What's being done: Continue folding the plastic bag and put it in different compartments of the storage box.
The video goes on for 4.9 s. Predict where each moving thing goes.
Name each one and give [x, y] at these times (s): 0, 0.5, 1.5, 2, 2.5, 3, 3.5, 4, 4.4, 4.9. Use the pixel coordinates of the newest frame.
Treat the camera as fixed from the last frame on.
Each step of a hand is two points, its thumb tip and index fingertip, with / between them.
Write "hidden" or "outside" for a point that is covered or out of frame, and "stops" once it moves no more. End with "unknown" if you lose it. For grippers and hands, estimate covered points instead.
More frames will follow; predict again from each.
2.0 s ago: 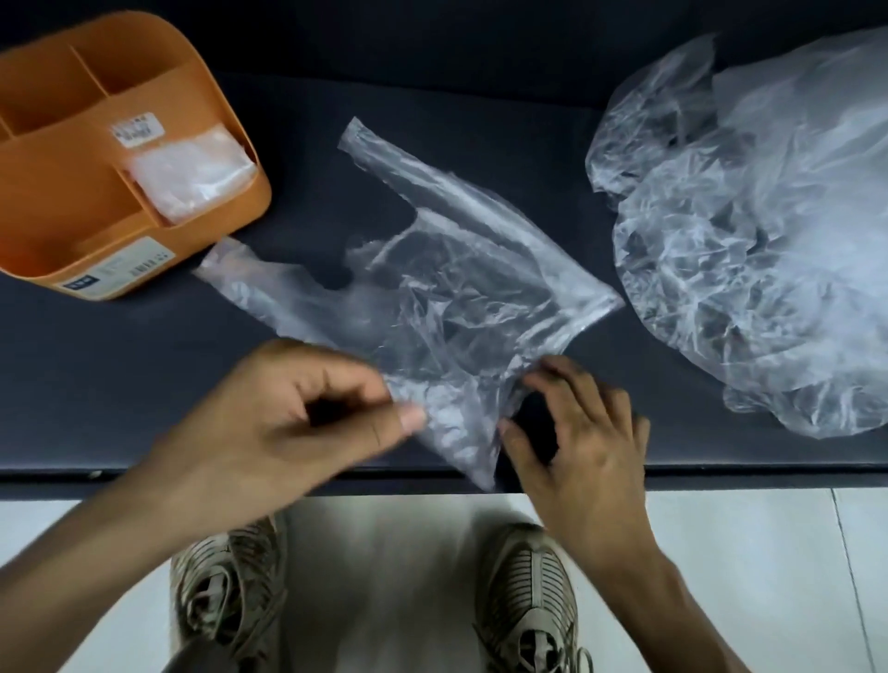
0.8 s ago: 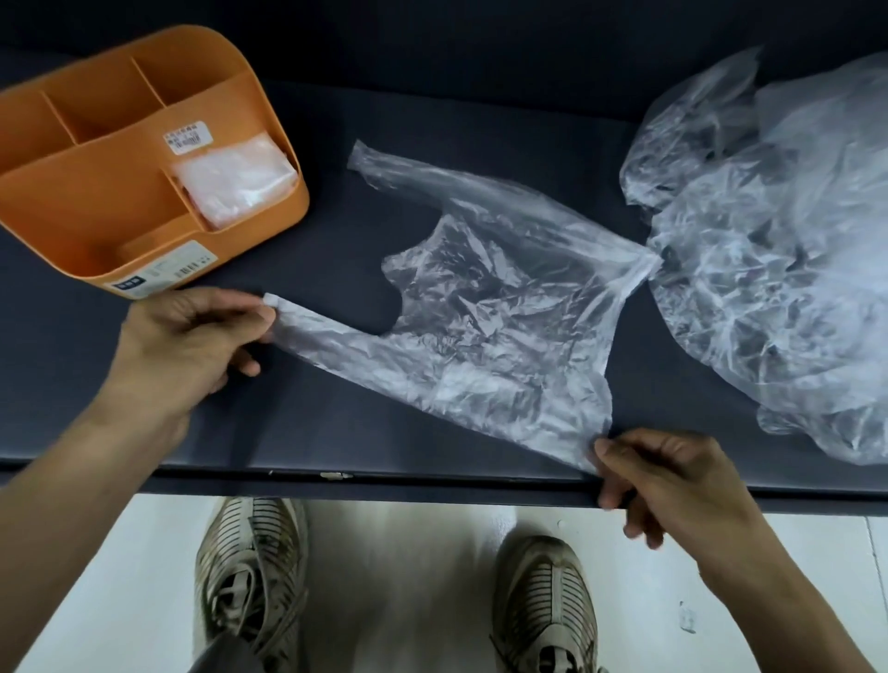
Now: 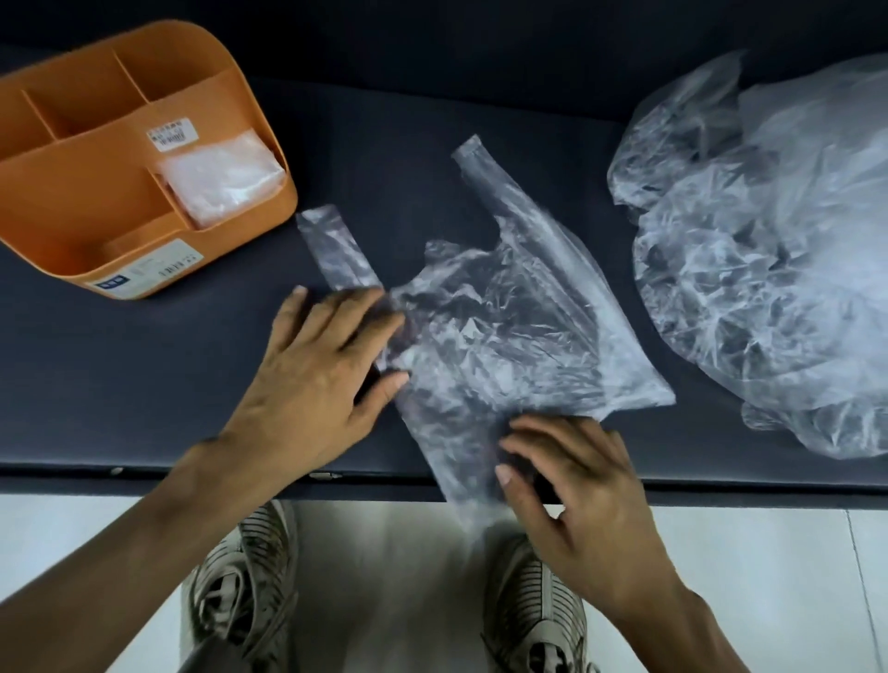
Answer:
clear plastic bag: [499, 340] [465, 335] [472, 338] [457, 325] [416, 310] [410, 304] [409, 303] [410, 295] [402, 303] [417, 309]
left hand: [395, 365]/[382, 317] [431, 461]/[419, 356] [388, 455]/[392, 440] [327, 412]/[354, 383] [371, 413]/[366, 365] [378, 454]/[351, 359] [394, 455]/[367, 401] [387, 454]/[366, 433] [431, 456]/[438, 413] [389, 435]/[396, 388]
right hand: [505, 462]/[503, 444] [553, 432]/[578, 360] [573, 426]/[569, 414] [498, 490]/[492, 433] [632, 276]/[637, 279] [618, 255]/[621, 278] [617, 254]/[614, 260] [629, 234]/[626, 245] [483, 425]/[492, 391] [523, 412]/[513, 402]

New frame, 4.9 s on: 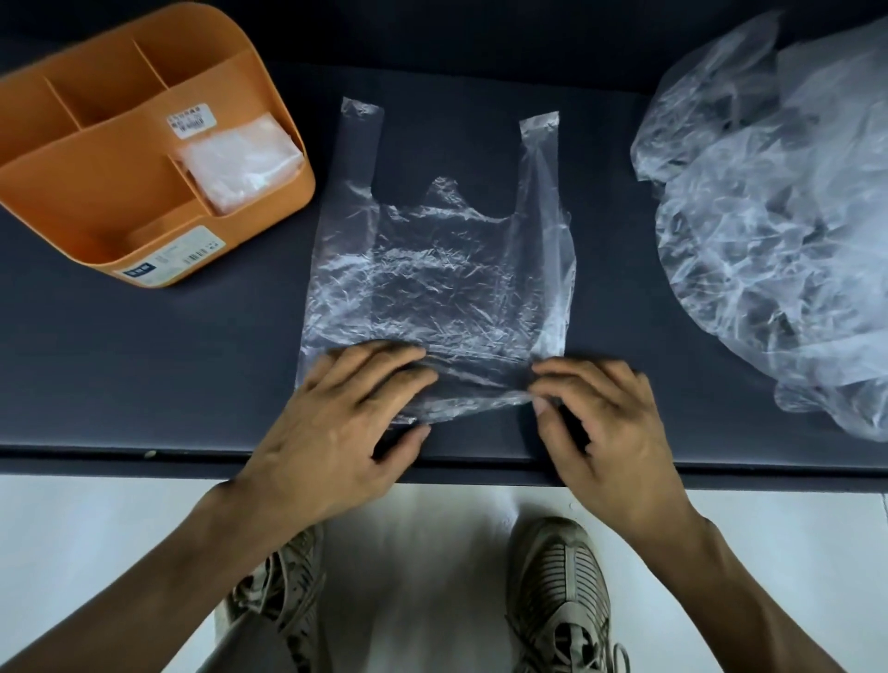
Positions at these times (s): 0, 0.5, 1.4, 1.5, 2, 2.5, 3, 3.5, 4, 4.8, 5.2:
clear plastic bag: [437, 291] [451, 296] [454, 297] [465, 294] [472, 300] [470, 294] [470, 290] [467, 313] [474, 317] [473, 316] [478, 345]
left hand: [412, 418]/[417, 371] [356, 345]/[365, 340] [371, 347]/[339, 303] [386, 371]/[373, 317] [363, 363]/[384, 303] [364, 350]/[385, 315] [374, 349]/[389, 316] [361, 303]/[354, 312] [392, 325]/[379, 270] [367, 331]/[378, 301] [380, 357]/[379, 334]
right hand: [546, 394]/[536, 384] [570, 353]/[570, 379] [555, 342]/[559, 327] [506, 372]/[513, 335] [525, 380]/[529, 334] [577, 363]/[604, 329] [562, 365]/[562, 313] [601, 307]/[590, 311] [573, 312]/[581, 282] [594, 344]/[583, 311] [598, 377]/[588, 347]

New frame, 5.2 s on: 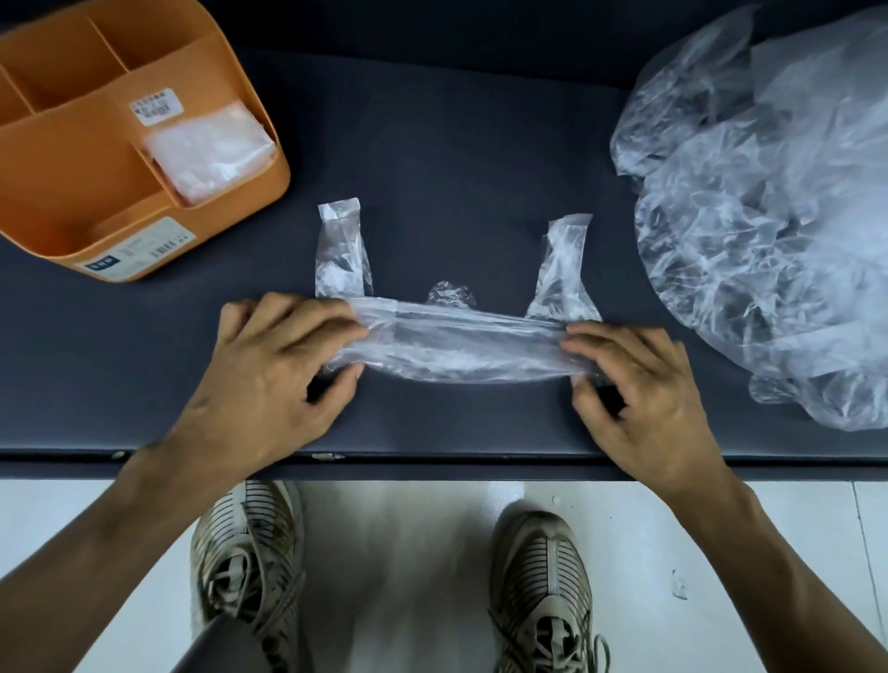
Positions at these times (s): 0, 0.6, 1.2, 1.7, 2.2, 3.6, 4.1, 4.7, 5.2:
clear plastic bag: [458, 340] [467, 331] [461, 338] [447, 330] [469, 317] [481, 298] [490, 314] [498, 311] [489, 332]
left hand: [357, 352]/[356, 329] [357, 294]/[337, 272] [386, 316]/[357, 293] [366, 338]/[337, 327] [383, 393]/[422, 389] [450, 408]/[448, 350] [438, 357]/[447, 344] [480, 363]/[474, 312] [469, 324]/[477, 287]
right hand: [577, 371]/[567, 341] [600, 284]/[604, 289] [575, 338]/[581, 315] [579, 311]/[581, 308] [607, 286]/[560, 238] [484, 403]/[493, 359] [495, 381]/[496, 350] [503, 389]/[492, 348] [519, 332]/[517, 306]

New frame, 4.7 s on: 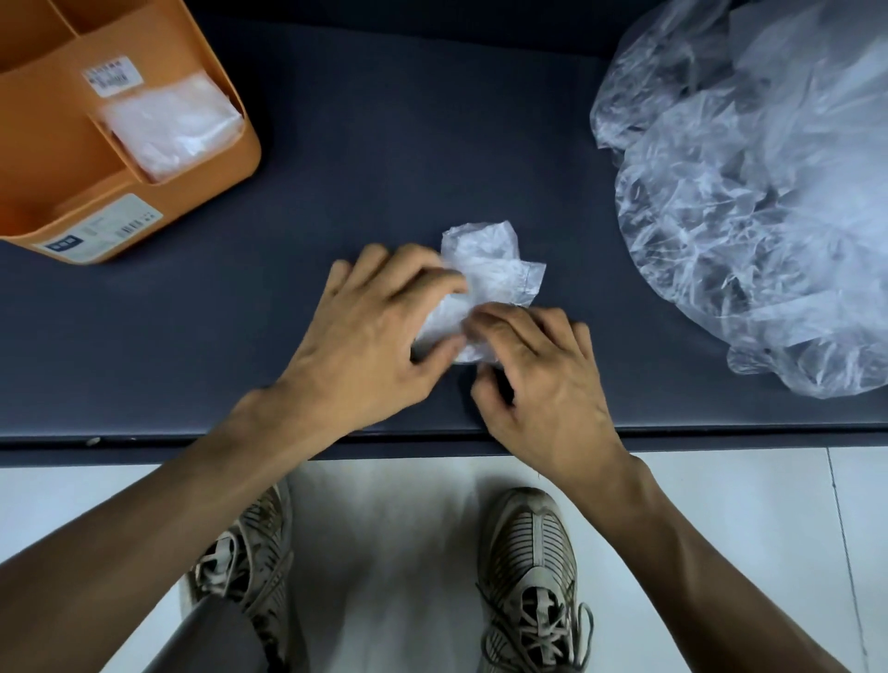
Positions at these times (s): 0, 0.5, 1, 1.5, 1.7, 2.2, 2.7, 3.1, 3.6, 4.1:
clear plastic bag: [479, 289] [470, 310] [465, 299] [448, 280] [398, 232] [344, 197] [350, 199] [353, 197] [140, 122] [140, 122]
orange storage box: [105, 117] [105, 117] [105, 117] [59, 94] [182, 122] [240, 148] [245, 153] [242, 150] outside [66, 116]
left hand: [460, 340]/[453, 289] [448, 301]/[456, 264] [439, 275]/[444, 284] [173, 224]/[180, 199] [259, 251]/[274, 227] [323, 289]/[317, 220] [328, 274]/[334, 226] [340, 256]/[348, 210] [183, 206]/[127, 139] [506, 324]/[503, 265]
right hand: [484, 366]/[473, 326] [499, 308]/[496, 282] [472, 294]/[471, 286] [466, 275]/[476, 290] [415, 222]/[426, 235] [368, 228]/[353, 163] [375, 267]/[368, 214] [389, 267]/[370, 220] [469, 315]/[443, 262] [652, 296]/[677, 247]

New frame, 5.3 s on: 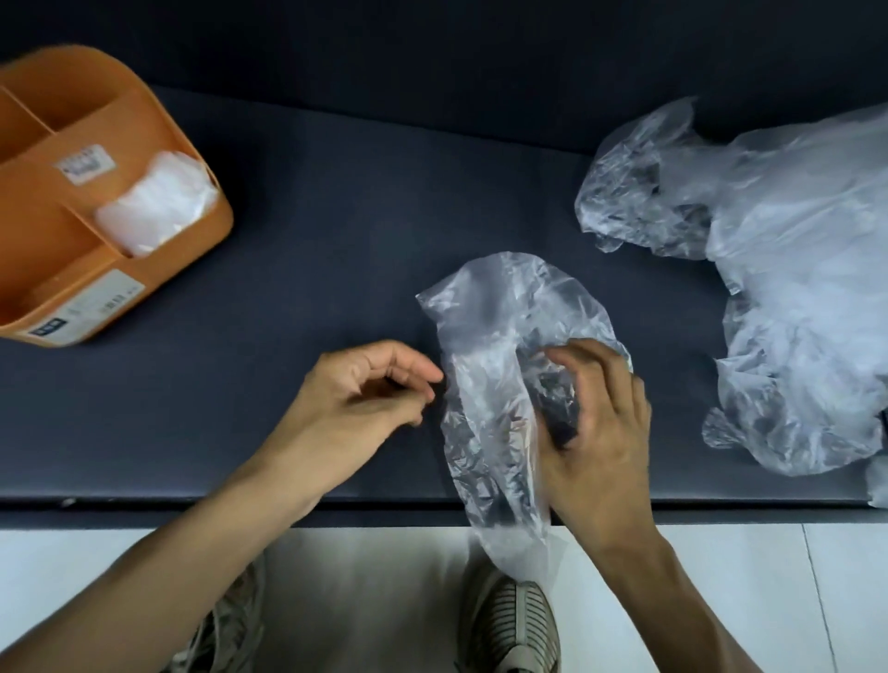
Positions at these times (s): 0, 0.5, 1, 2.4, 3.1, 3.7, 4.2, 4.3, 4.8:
clear plastic bag: [516, 389] [477, 407] [476, 392] [456, 403] [443, 390] [462, 402] [451, 387] [443, 388] [446, 381]
left hand: [417, 390]/[431, 367] [384, 329]/[370, 299] [363, 391]/[366, 368] [430, 324]/[409, 291] [375, 294]/[388, 308] [363, 294]/[377, 303] [338, 275]/[336, 281] [340, 287]/[337, 284] [344, 260]/[350, 277]
right hand: [518, 409]/[541, 357] [506, 425]/[513, 360] [581, 373]/[604, 335] [616, 294]/[620, 297] [607, 333]/[626, 279] [633, 258]/[632, 234] [638, 273]/[658, 291] [642, 272]/[660, 293] [620, 286]/[630, 260]

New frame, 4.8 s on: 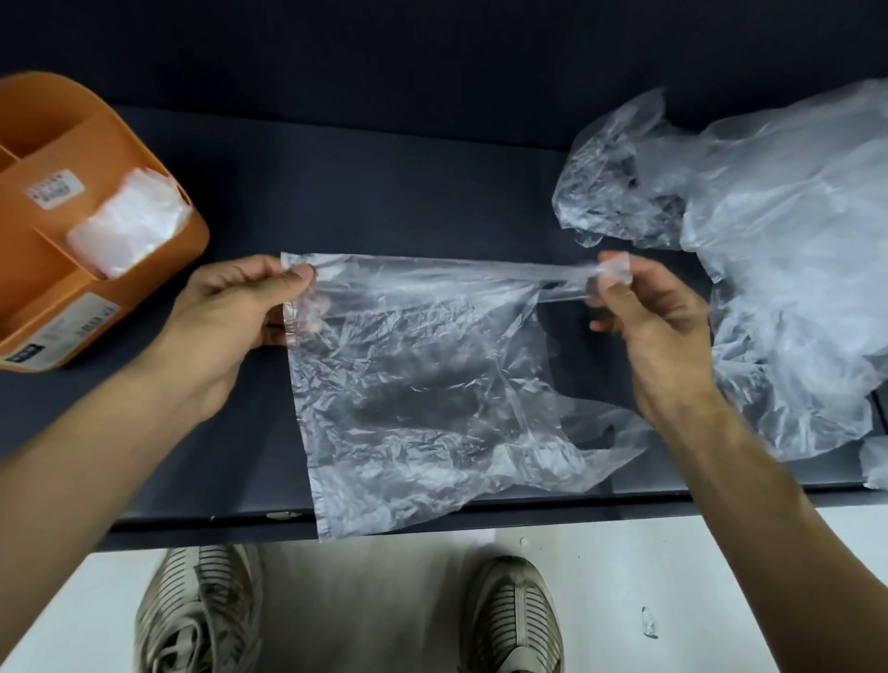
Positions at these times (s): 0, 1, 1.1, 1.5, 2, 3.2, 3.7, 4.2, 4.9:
clear plastic bag: [430, 386] [410, 395] [403, 391] [387, 396] [390, 375] [397, 344] [401, 390] [388, 343] [401, 350]
left hand: [318, 270]/[325, 286] [296, 267]/[306, 275] [293, 268]/[310, 282] [285, 261]/[297, 279] [281, 245]/[289, 253] [352, 414]/[337, 341] [335, 390]/[323, 366] [338, 474]/[331, 422] [316, 442]/[321, 403]
right hand: [598, 281]/[606, 255] [607, 304]/[619, 321] [603, 299]/[606, 318] [590, 290]/[609, 335] [589, 278]/[602, 277] [611, 398]/[617, 448] [601, 354]/[605, 357] [480, 442]/[477, 409] [499, 435]/[495, 433]

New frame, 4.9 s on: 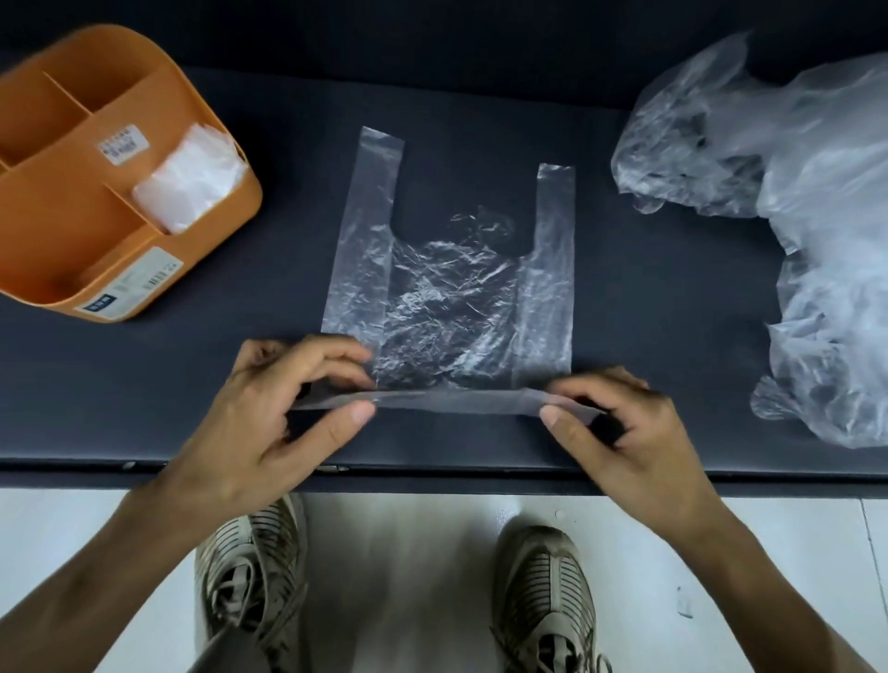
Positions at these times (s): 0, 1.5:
clear plastic bag: [451, 312] [469, 312]
left hand: [369, 398]/[371, 362] [421, 406]/[424, 328]
right hand: [548, 403]/[543, 401] [503, 393]/[522, 327]

